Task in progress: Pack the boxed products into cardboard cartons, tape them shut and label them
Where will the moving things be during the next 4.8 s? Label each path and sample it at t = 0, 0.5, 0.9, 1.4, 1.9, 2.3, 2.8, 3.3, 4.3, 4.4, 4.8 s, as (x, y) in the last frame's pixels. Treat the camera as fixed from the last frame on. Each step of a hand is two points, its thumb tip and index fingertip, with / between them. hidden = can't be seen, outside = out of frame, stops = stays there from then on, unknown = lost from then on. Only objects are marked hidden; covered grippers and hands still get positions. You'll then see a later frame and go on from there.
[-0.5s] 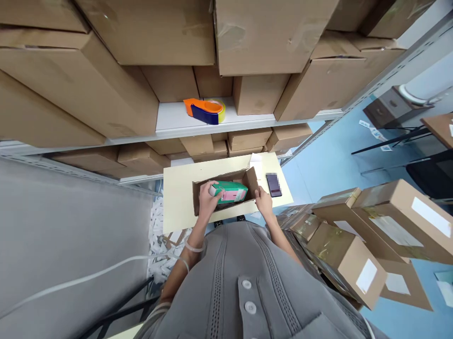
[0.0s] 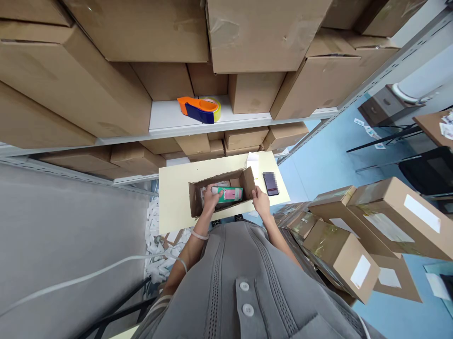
green and pink product box: (226, 194) (227, 194) (220, 197) (214, 199) (214, 199) (214, 199) (214, 199) (214, 199) (214, 199) (214, 199) hidden
right hand: (253, 192)/(252, 191) (254, 192)/(252, 192) (254, 192)/(251, 192) (252, 192)/(251, 189) (243, 192)/(241, 195) (241, 195)/(240, 195) (238, 195)/(237, 189) (238, 181)/(240, 190) (240, 179)/(239, 182) (240, 179)/(239, 182) (245, 178)/(242, 179)

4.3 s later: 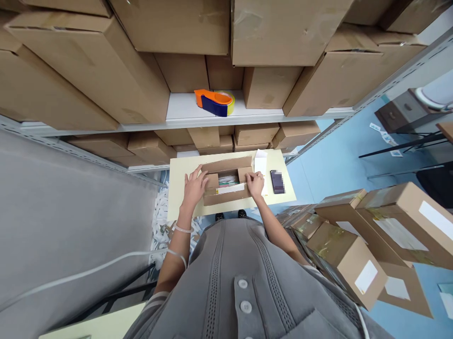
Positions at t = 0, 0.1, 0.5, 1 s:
left hand: (207, 179)/(209, 173) (206, 179)/(208, 170) (207, 185)/(207, 172) (213, 198)/(211, 187)

